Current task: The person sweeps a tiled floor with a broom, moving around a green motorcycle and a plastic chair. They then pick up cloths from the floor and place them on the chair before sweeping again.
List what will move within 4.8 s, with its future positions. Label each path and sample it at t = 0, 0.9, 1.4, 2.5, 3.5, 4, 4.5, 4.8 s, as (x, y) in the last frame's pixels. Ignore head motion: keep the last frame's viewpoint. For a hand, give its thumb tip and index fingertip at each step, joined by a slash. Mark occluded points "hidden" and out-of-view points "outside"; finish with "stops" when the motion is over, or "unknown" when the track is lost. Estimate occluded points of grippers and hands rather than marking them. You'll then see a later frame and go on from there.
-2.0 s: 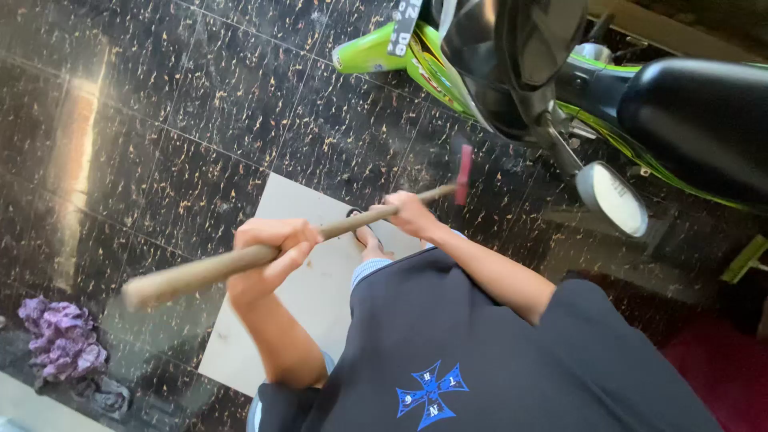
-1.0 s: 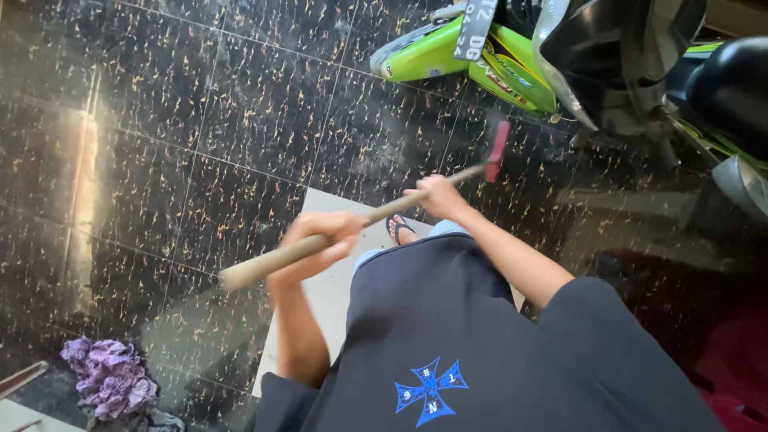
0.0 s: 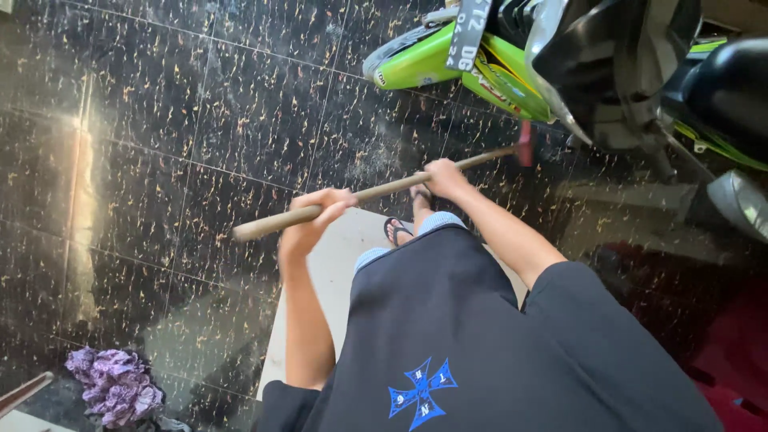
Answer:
wooden-handled broom with pink head and black bristles: (414, 180) (368, 111) (291, 115) outside outside outside outside outside
left hand: (346, 206)/(349, 211) (285, 111)/(278, 123) (185, 101)/(165, 119) outside outside outside outside outside
right hand: (427, 180)/(431, 179) (376, 135)/(381, 132) (321, 138)/(332, 134) outside outside outside outside outside

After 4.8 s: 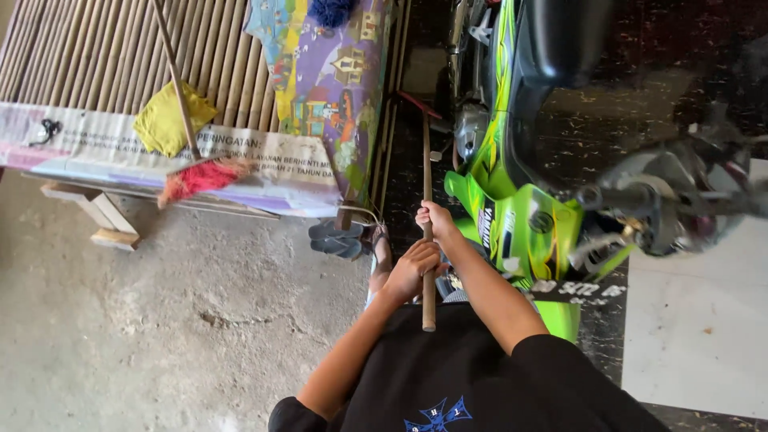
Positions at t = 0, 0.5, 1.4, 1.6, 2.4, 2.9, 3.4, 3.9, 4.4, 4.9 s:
wooden-handled broom with pink head and black bristles: (427, 210) (396, 101) outside outside (409, 49) (412, 151) (413, 279) (399, 393) outside outside
left hand: (448, 259)/(435, 268) (398, 129)/(388, 130) outside outside (410, 77)/(409, 81) (418, 195)/(415, 195) (426, 365)/(422, 357) outside outside outside
right hand: (421, 200)/(427, 207) (397, 104)/(402, 113) outside outside (409, 68)/(420, 68) (412, 159)/(419, 159) (411, 265)/(419, 258) (401, 356)/(412, 342) outside/(408, 425) outside

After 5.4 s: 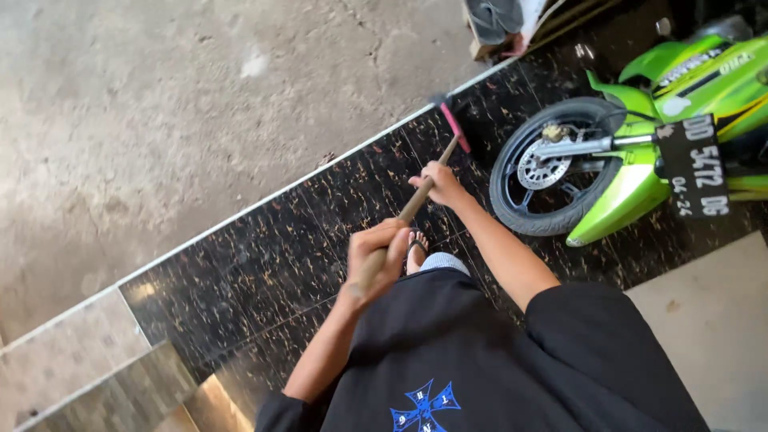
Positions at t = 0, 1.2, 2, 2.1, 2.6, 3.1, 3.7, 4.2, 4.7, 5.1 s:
wooden-handled broom with pink head and black bristles: (424, 190) (455, 287) (502, 250) (509, 246) (468, 383) (489, 279) (488, 421) (456, 402) outside outside
left hand: (409, 226)/(410, 252) (445, 379)/(453, 396) (528, 375)/(540, 382) (539, 358)/(548, 364) outside (524, 388)/(533, 391) outside outside outside outside
right hand: (411, 182)/(427, 185) (453, 244)/(456, 243) (491, 217)/(483, 202) (501, 214)/(498, 199) (450, 323)/(458, 319) (473, 243)/(477, 235) (464, 357)/(470, 351) (454, 336)/(443, 329) outside/(443, 426) (461, 382)/(459, 381)

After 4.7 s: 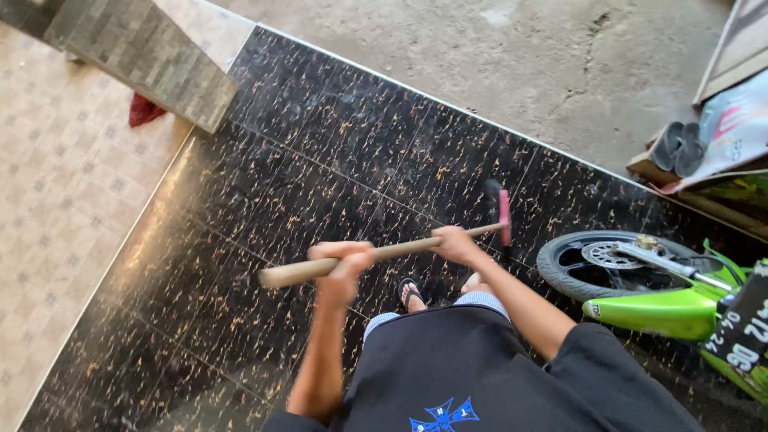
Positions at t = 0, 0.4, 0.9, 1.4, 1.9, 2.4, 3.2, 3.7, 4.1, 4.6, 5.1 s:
wooden-handled broom with pink head and black bristles: (426, 244) (450, 253) (400, 221) (451, 104) (348, 20) (314, 27) (274, 43) (155, 37) (216, 22) outside outside
left hand: (369, 256)/(371, 262) (418, 271)/(413, 291) (338, 212)/(331, 243) (421, 54)/(419, 68) outside outside outside outside outside outside outside
right hand: (431, 250)/(435, 245) (459, 254)/(460, 250) (412, 229)/(417, 227) (458, 136)/(456, 129) (359, 86)/(360, 83) (344, 87)/(347, 82) (326, 93)/(327, 85) (214, 94)/(216, 89) (275, 65)/(274, 59) (184, 70)/(187, 68) (215, 25)/(213, 22)

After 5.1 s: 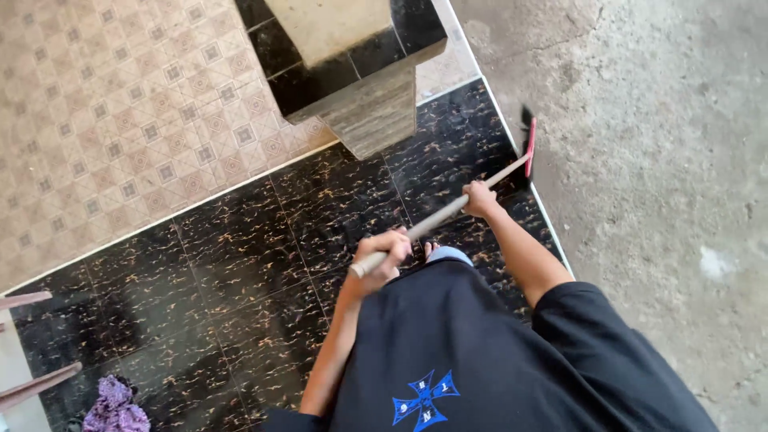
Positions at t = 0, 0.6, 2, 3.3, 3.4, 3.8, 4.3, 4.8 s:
wooden-handled broom with pink head and black bristles: (457, 205) (366, 198) (389, 132) (369, 185) (332, 207) (344, 208) (235, 259) (342, 315)
left hand: (409, 248)/(399, 263) (264, 245)/(268, 263) (355, 140)/(360, 154) (300, 209)/(298, 230) (242, 239)/(241, 260) (216, 249)/(213, 264) (82, 350)/(91, 350) (199, 393)/(198, 402)
right hand: (465, 206)/(465, 198) (385, 203)/(388, 200) (394, 141)/(394, 141) (398, 198)/(393, 194) (364, 221)/(364, 216) (390, 212)/(387, 207) (274, 256)/(281, 256) (386, 299)/(384, 294)

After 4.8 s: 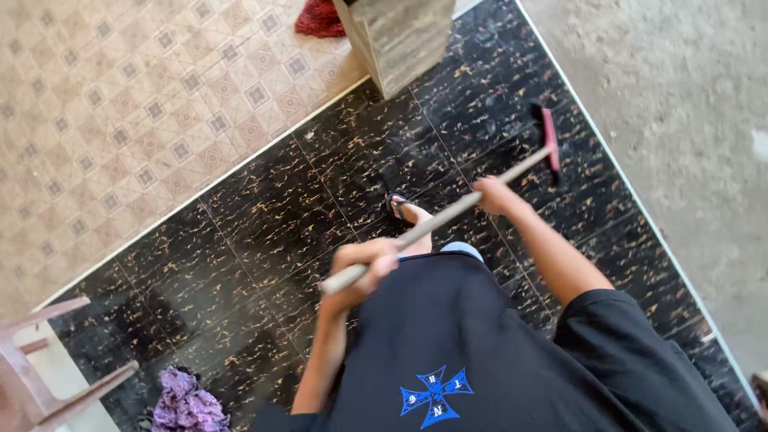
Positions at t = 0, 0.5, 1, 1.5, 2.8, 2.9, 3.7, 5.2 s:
wooden-handled broom with pink head and black bristles: (472, 199) (400, 280) (440, 255) (265, 224) (271, 169) (232, 175) (440, 280) (414, 400)
left hand: (393, 258)/(391, 271) (390, 421)/outside (366, 307)/(368, 324) (114, 277)/(121, 288) (156, 199)/(158, 214) (115, 210)/(114, 226) (359, 312)/(345, 332) outside
right hand: (481, 203)/(479, 197) (389, 254)/(397, 254) (446, 241)/(450, 234) (305, 217)/(308, 216) (317, 161)/(320, 157) (278, 177)/(283, 175) (454, 266)/(460, 263) (395, 329)/(408, 336)

